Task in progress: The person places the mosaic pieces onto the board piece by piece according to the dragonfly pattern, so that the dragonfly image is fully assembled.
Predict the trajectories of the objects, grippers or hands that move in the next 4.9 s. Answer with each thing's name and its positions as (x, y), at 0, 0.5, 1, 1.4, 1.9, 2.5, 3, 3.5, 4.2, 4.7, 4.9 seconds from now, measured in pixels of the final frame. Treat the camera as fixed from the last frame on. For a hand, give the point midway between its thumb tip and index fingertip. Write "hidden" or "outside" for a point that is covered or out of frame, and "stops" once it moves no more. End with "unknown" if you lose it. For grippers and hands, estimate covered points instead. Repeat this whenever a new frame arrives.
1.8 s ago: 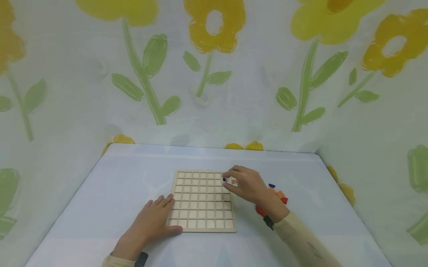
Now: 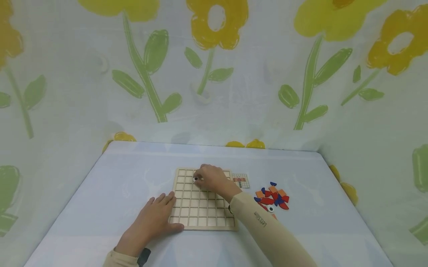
right hand: (192, 182) (192, 180) (205, 178) (230, 182) (268, 200) (270, 210) (269, 210) stops

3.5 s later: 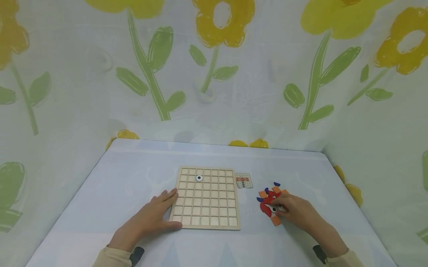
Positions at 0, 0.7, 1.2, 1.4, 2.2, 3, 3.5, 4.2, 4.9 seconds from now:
white eye tile: (274, 209) (273, 211) (273, 211) (274, 210) (261, 198) (233, 176) (210, 172) (207, 178) (207, 179)
right hand: (273, 212) (272, 213) (271, 215) (272, 214) (259, 201) (231, 178) (208, 174) (205, 179) (204, 181)

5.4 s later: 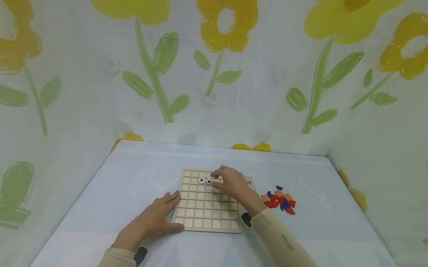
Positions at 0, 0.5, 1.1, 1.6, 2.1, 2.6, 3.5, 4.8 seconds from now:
red quarter-circle tile: (292, 203) (292, 203) (292, 203) (292, 203) (291, 203) (291, 203) (287, 198) (240, 187)
right hand: (210, 182) (241, 181) (285, 190) (295, 205) (292, 208) (292, 208) (286, 202) (241, 190)

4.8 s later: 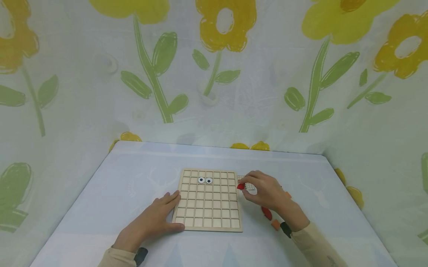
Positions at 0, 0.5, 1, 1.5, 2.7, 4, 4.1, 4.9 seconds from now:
red quarter-circle tile: (241, 186) (214, 185) (203, 186) stops
right hand: (241, 189) (213, 188) (201, 188) (199, 190) (198, 191) (221, 190) (228, 191) (281, 198)

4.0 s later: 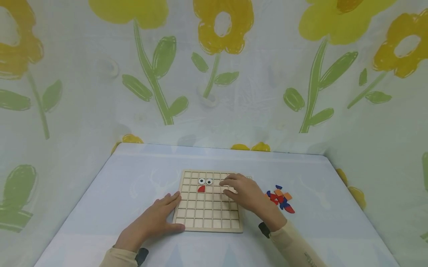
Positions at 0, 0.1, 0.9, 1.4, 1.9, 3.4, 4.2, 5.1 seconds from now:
red quarter-circle tile: (276, 202) (276, 202) (276, 202) (276, 202) (275, 203) (274, 206) (255, 199) (216, 191)
right hand: (220, 191) (227, 191) (281, 199) (272, 207) (274, 206) (273, 210) (254, 203) (214, 195)

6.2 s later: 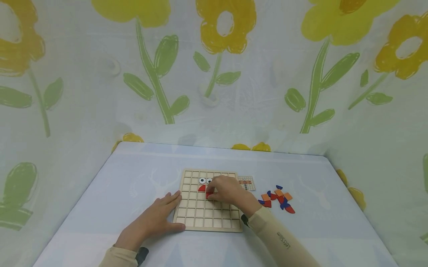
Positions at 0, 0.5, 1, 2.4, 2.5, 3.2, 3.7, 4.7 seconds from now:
right hand: (206, 198) (206, 198) (206, 198) (259, 195) (264, 200) (269, 219) stops

